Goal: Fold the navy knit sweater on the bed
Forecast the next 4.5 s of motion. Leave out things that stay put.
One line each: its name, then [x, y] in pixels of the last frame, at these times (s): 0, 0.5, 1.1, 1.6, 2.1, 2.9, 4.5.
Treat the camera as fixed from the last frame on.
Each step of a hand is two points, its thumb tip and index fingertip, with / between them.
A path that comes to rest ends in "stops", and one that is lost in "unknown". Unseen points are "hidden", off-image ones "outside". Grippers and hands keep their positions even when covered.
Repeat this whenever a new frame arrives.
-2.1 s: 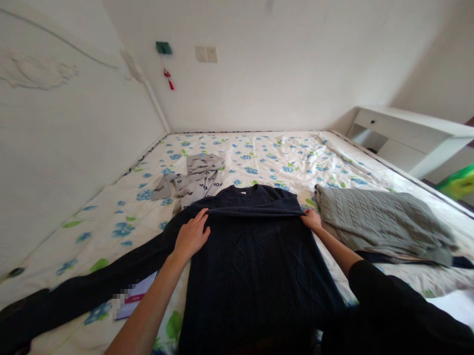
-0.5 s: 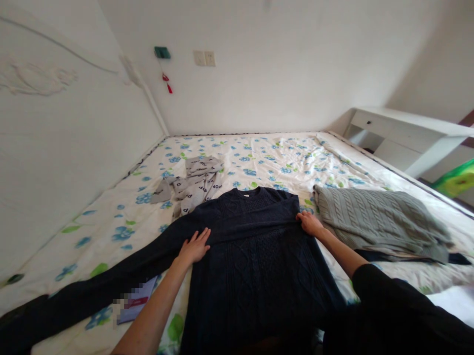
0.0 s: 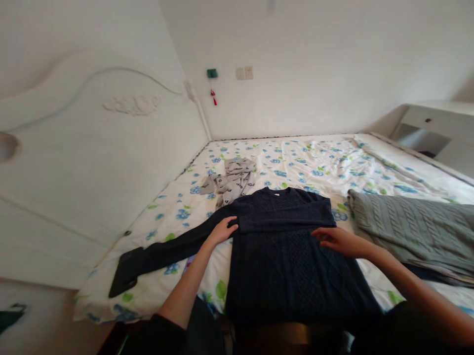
navy knit sweater: [289, 251] [290, 257] [291, 253] [285, 243] [283, 242] [282, 236] [290, 240]
left hand: [238, 225]/[237, 218] [152, 273]/[149, 270] [269, 189]/[272, 183] [243, 230]/[245, 221] [239, 226]/[240, 220] unknown
right hand: [322, 246]/[311, 239] [318, 235]/[314, 235] [328, 214]/[326, 211] [330, 215]/[330, 214] [321, 218]/[327, 216] [326, 207]/[326, 207] [333, 236]/[339, 242]

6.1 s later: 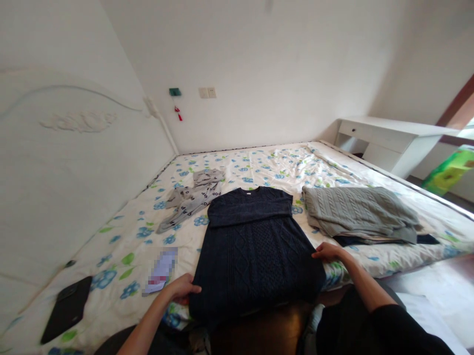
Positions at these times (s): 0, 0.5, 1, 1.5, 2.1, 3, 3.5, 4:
right hand: [307, 257]/[321, 258] [297, 236]/[302, 237] [286, 218]/[291, 217] [295, 216]/[296, 214] [289, 217]/[292, 212] [288, 207]/[289, 209] [287, 204]/[288, 203] unknown

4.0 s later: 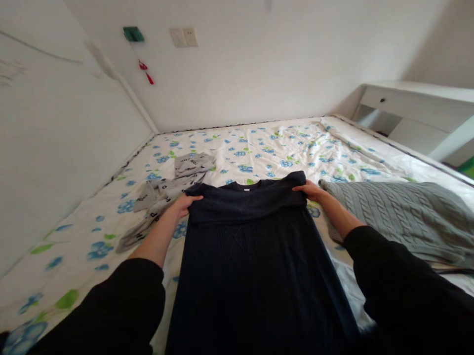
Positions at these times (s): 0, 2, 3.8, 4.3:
navy knit sweater: hidden [257, 282] [260, 273] [260, 270]

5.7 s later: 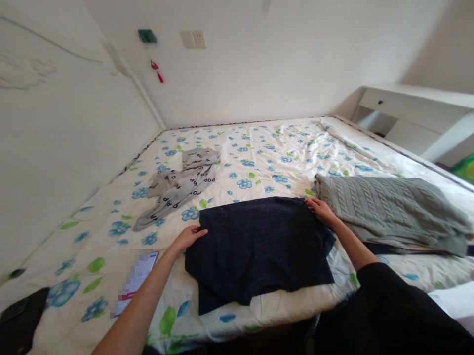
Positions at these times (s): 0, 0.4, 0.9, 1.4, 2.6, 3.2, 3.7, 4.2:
left hand: [211, 231]/[205, 232] [212, 227]/[209, 229] [213, 220]/[211, 224] [253, 234]/[250, 227] [245, 264]/[251, 255] [203, 250]/[199, 246] [211, 244]/[208, 237] [324, 256]/[318, 242]
right hand: [304, 199]/[302, 201] [307, 193]/[303, 192] [304, 198]/[302, 205] unknown

